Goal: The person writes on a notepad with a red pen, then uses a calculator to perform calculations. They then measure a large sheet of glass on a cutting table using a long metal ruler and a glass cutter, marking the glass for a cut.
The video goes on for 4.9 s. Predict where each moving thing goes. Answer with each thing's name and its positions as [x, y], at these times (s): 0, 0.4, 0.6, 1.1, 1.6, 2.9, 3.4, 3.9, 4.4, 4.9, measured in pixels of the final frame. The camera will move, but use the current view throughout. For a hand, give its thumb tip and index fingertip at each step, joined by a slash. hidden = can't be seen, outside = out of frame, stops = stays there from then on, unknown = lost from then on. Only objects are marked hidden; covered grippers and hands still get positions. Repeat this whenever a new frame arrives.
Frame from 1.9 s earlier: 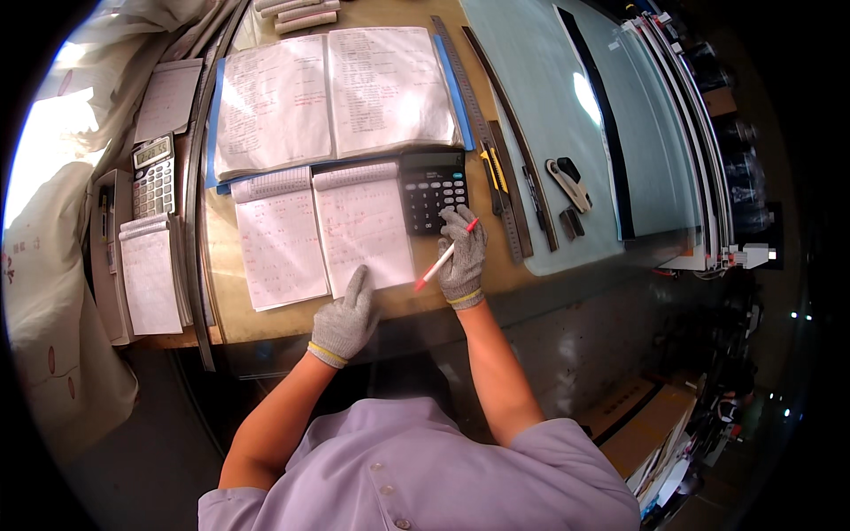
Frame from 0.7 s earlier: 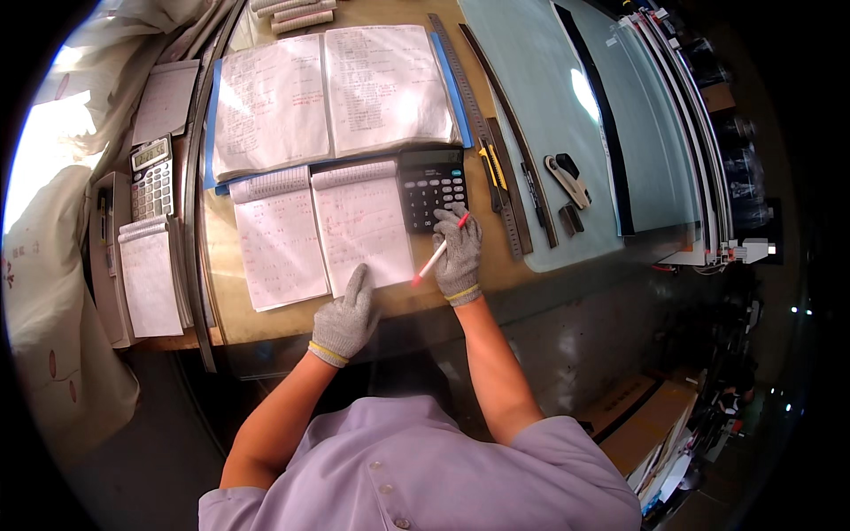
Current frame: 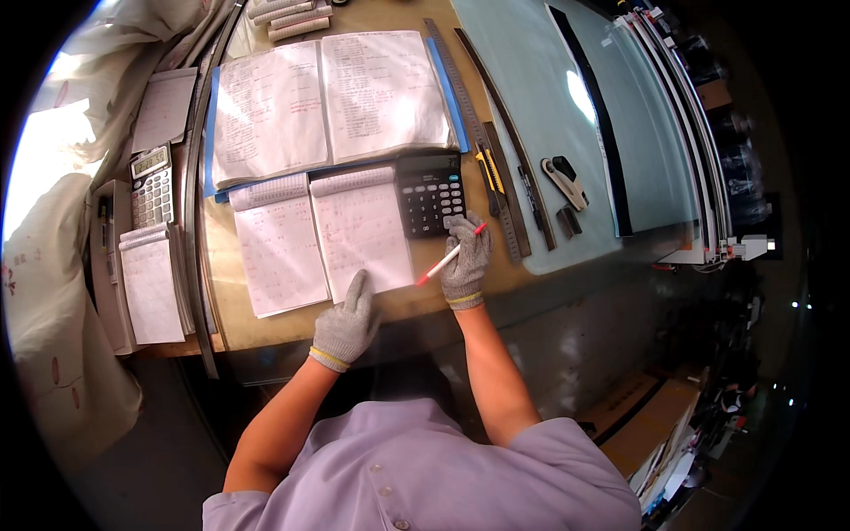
red and white pen: [452, 254] [456, 271] [433, 277] [425, 266] [418, 266] [450, 215] [448, 258] [440, 254] [421, 255] [440, 229]
right hand: [450, 237]/[452, 232] [442, 251]/[436, 239] [407, 261]/[403, 258] [393, 256]/[398, 259] [390, 258]/[398, 258] [446, 203]/[446, 189] [442, 242]/[442, 233] [434, 238]/[436, 233] [417, 243]/[418, 236] [436, 217]/[438, 209]

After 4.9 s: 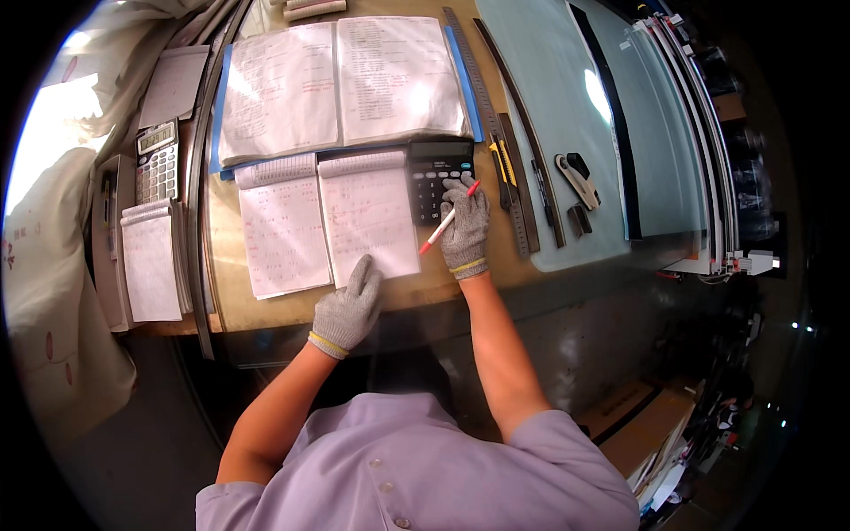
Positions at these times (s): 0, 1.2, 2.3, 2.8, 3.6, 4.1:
red and white pen: [449, 218] [442, 242] [460, 239] [459, 254] [470, 242] [460, 242]
right hand: [445, 206]/[448, 197] [435, 229]/[439, 218] [456, 224]/[455, 211] [456, 236]/[456, 230] [465, 225]/[465, 217] [454, 226]/[454, 220]

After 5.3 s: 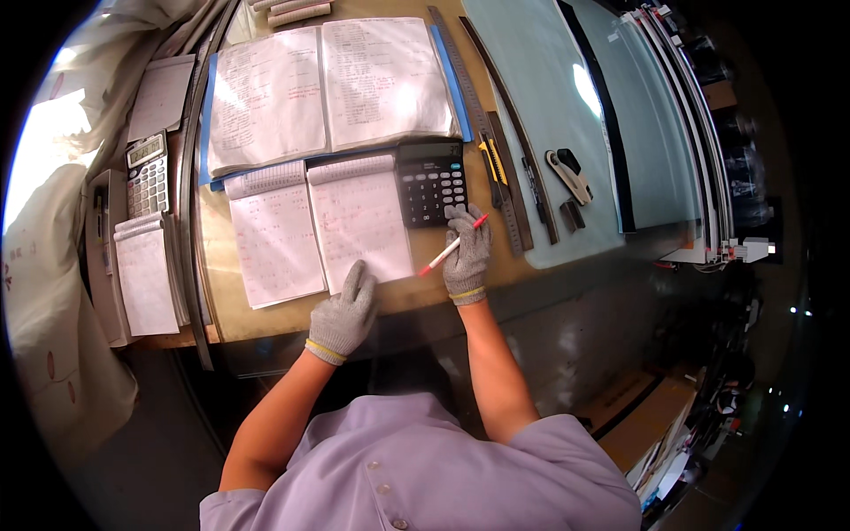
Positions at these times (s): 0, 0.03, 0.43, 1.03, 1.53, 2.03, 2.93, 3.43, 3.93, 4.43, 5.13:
red and white pen: [453, 246] [456, 248] [450, 271] [413, 261] [427, 251] [423, 256] [422, 258] [453, 271] [475, 231] stops
left hand: [372, 305]/[368, 278] [372, 305]/[369, 278] [370, 307]/[369, 279] [371, 307]/[369, 279] [371, 307]/[369, 280] [372, 306]/[370, 280] [372, 305]/[370, 278] [365, 305]/[364, 279] [368, 305]/[359, 295] [381, 314]/[364, 317] [359, 301]/[351, 320]
right hand: [450, 231]/[452, 222] [451, 233]/[454, 223] [434, 251]/[440, 237] [389, 249]/[393, 244] [397, 242]/[400, 244] [394, 246]/[400, 247] [396, 249]/[400, 249] [438, 250]/[440, 239] [466, 268]/[473, 266] [485, 286]/[492, 288] [570, 249]/[574, 258]

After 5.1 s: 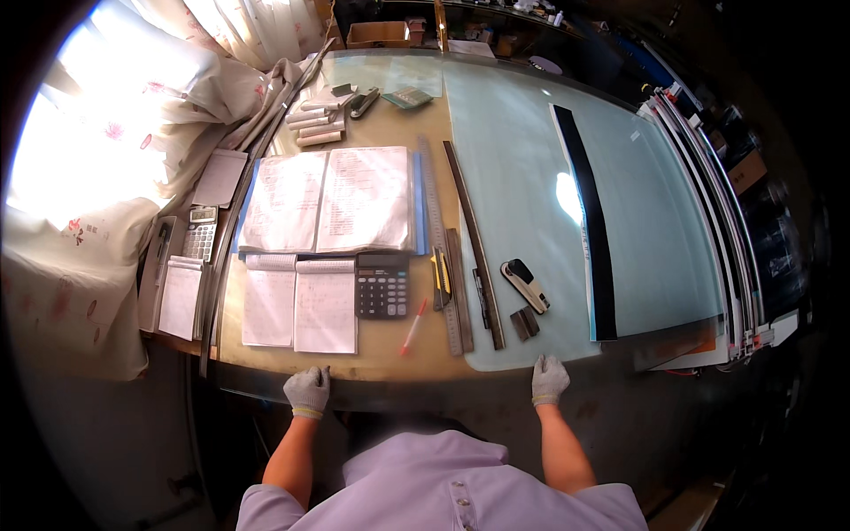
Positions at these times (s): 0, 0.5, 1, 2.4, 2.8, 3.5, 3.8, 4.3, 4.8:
left hand: [326, 367]/[317, 380] [314, 363]/[307, 371] stops

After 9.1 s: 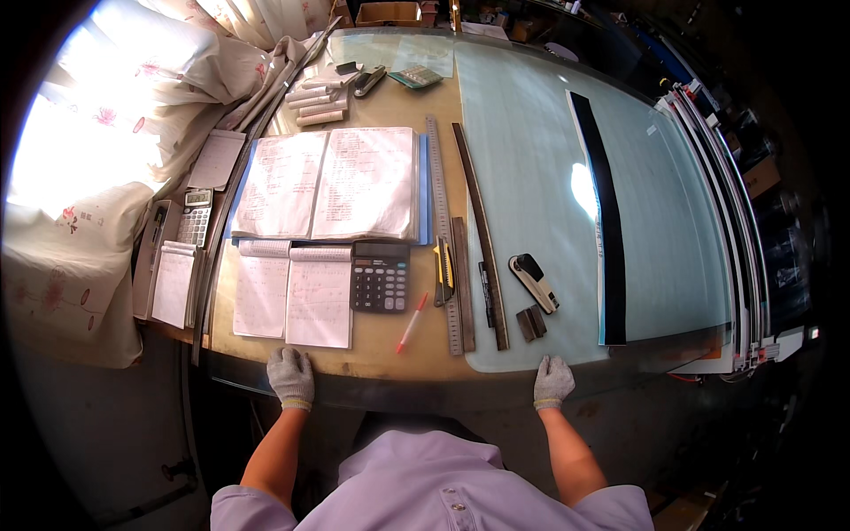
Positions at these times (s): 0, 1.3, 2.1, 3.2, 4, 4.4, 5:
left hand: [304, 355]/[295, 356] [304, 355]/[295, 356] [303, 356]/[295, 358] [528, 377]/[541, 362] [654, 338]/[656, 327] [667, 336]/[668, 330] [739, 351]/[734, 352]
right hand: [546, 357]/[550, 367] [545, 357]/[550, 368] [545, 357]/[550, 367] [549, 398]/[552, 400] [597, 498]/[590, 503] [691, 425]/[686, 431] [754, 349]/[754, 347]

